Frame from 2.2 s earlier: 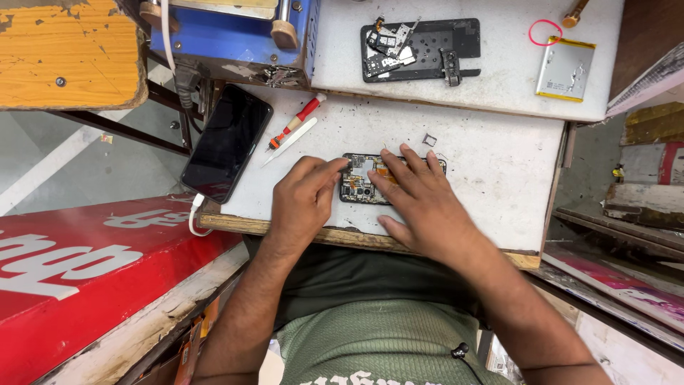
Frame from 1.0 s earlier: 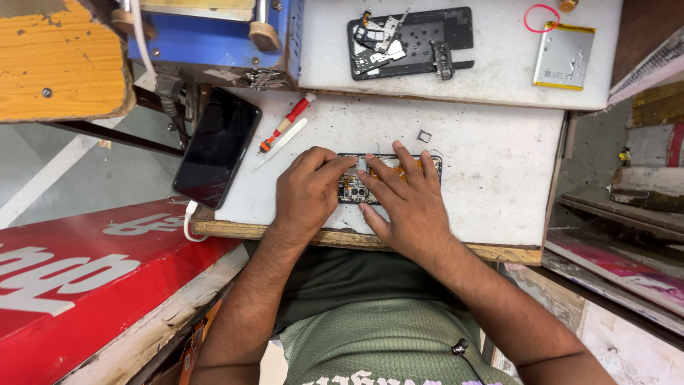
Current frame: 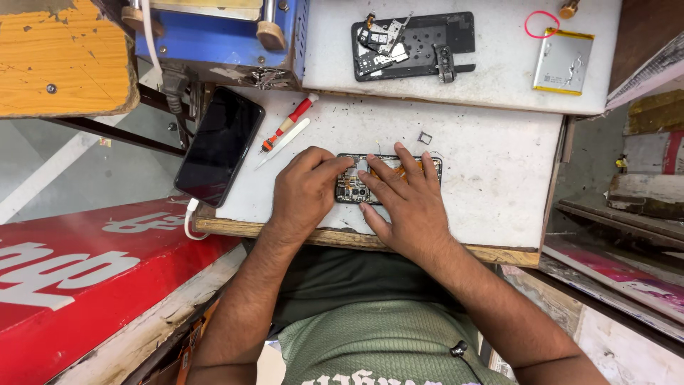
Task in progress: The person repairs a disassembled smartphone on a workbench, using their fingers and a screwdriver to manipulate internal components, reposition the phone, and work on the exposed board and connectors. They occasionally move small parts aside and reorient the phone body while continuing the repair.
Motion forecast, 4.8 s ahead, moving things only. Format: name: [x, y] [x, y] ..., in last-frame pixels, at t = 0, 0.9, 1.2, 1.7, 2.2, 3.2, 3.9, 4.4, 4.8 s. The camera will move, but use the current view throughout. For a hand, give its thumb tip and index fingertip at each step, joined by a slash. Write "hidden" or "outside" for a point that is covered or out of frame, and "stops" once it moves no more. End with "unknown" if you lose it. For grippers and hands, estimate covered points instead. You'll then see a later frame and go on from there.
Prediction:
rectangular metal shield: hidden hidden [343, 153] [326, 142] stops
left hand: [337, 170]/[350, 159] [342, 168]/[354, 157] [338, 152]/[340, 139] [365, 169]/[361, 155] [368, 163]/[362, 153] [368, 161]/[363, 146] [361, 166]/[357, 157] [304, 150]/[307, 140] [310, 185]/[308, 174]
right hand: [364, 207]/[361, 174] [366, 205]/[365, 172] [366, 205]/[370, 168] [382, 188]/[389, 146] [363, 205]/[382, 147] [359, 204]/[378, 146] [356, 205]/[375, 148] [356, 211]/[367, 156] [363, 208]/[366, 168]

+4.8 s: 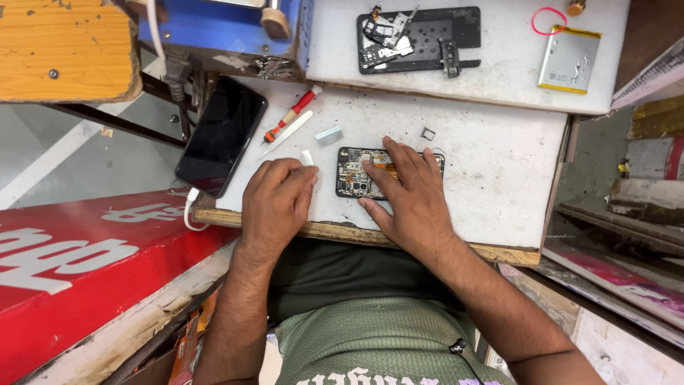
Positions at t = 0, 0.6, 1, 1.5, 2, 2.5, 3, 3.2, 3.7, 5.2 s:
white toothbrush: hidden hidden hidden outside [463, 47] [302, 83] outside outside outside [293, 128]
left hand: [310, 179]/[309, 169] [285, 136]/[280, 117] [284, 130]/[282, 116] [293, 128]/[287, 119] [314, 148]/[298, 127] [303, 136]/[294, 98] [302, 10]/outside [305, 13]/outside [313, 15]/outside [282, 156]/[281, 141]
right hand: [363, 204]/[367, 164] [381, 181]/[387, 145] [517, 4]/outside outside [524, 71]/[524, 75] [399, 20]/outside outside outside outside outside

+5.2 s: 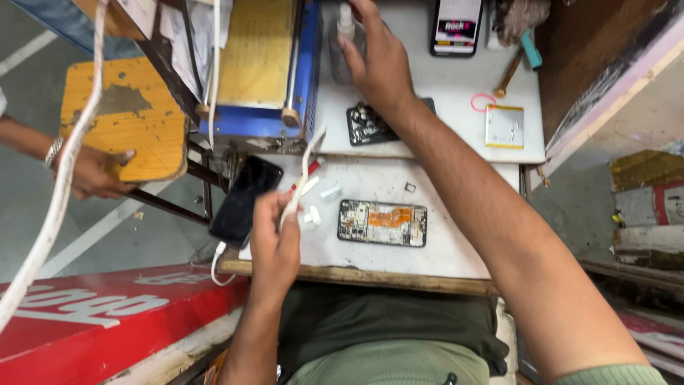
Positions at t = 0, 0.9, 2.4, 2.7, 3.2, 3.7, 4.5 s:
opened smartphone with orange flex cable: [382, 222] [383, 222] [370, 213] [369, 213] [366, 218] stops
white toothbrush: [299, 187] [348, 240] [362, 232] [367, 238] [364, 251] [367, 248] [369, 237]
left hand: [289, 211]/[289, 198] [349, 272]/[343, 241] [350, 252]/[358, 228] [359, 256]/[372, 234] [360, 273]/[366, 245] [358, 273]/[364, 247] [355, 265]/[363, 240]
right hand: [340, 31]/outside [369, 245]/[368, 227] [416, 226]/[410, 201] [434, 209]/[411, 177] [436, 214]/[411, 179] [427, 213]/[411, 180] [425, 210]/[411, 181]

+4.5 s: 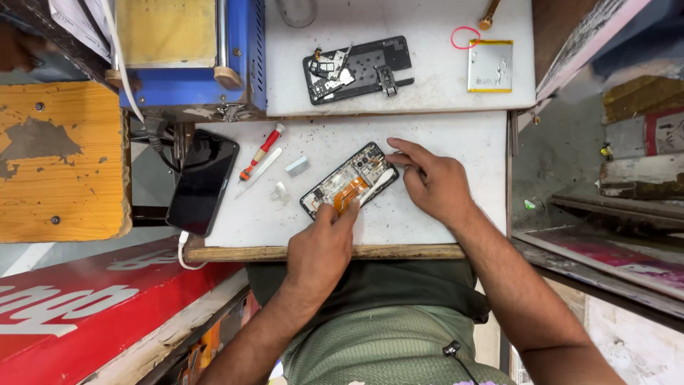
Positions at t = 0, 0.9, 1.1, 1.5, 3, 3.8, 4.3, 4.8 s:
white toothbrush: [357, 204] [355, 208] [351, 217] [352, 220] [356, 220] [356, 220] [355, 214] [356, 212]

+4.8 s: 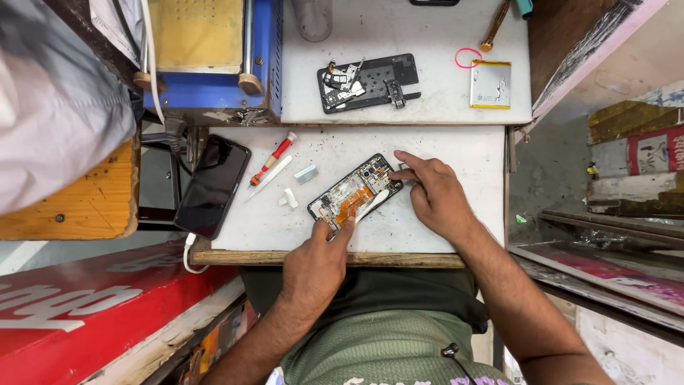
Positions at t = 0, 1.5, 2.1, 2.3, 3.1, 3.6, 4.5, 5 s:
white toothbrush: [356, 220] [359, 220] [361, 222] [357, 224] [355, 223] [357, 218] [253, 194] [243, 183]
left hand: [348, 242]/[354, 215] [350, 242]/[352, 217] [349, 243]/[356, 221] [347, 249]/[353, 223] [346, 248]/[351, 223] [343, 243]/[349, 220] [251, 213]/[242, 196] [285, 217]/[267, 196]
right hand: [420, 186]/[399, 153] [476, 30]/outside [431, 161]/[412, 145] [404, 179]/[384, 160] [404, 174]/[384, 156] [403, 174]/[383, 159] [414, 167]/[396, 157] [414, 169]/[397, 159]

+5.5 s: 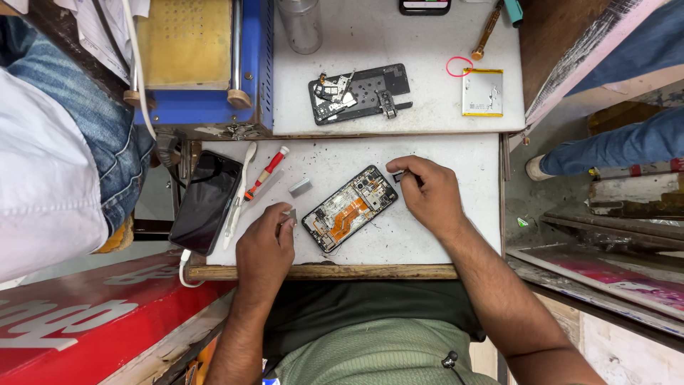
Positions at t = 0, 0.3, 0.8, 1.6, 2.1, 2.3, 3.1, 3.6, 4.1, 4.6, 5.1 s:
irregular notched metal shield: [290, 214] [293, 213] [315, 209] [352, 201] [372, 197] [372, 191] [364, 188] [372, 187] [372, 189] [372, 186] [356, 177]
left hand: [292, 222]/[286, 207] [300, 215]/[299, 204] [320, 237]/[319, 230] [354, 206]/[360, 199] [365, 197]/[365, 193] [364, 198]/[358, 185] [360, 197]/[357, 181] [363, 199]/[361, 188] [363, 202]/[361, 189] [366, 200]/[361, 188] [348, 188]/[345, 176]
right hand: [407, 174]/[392, 165] [418, 181]/[398, 170] [396, 191]/[380, 163] [370, 212]/[367, 201] [382, 191]/[378, 199] [385, 186]/[379, 196] [379, 198]/[378, 192] [379, 199]/[379, 201] [378, 203]/[378, 204] [381, 196]/[379, 199] [391, 177]/[385, 178]

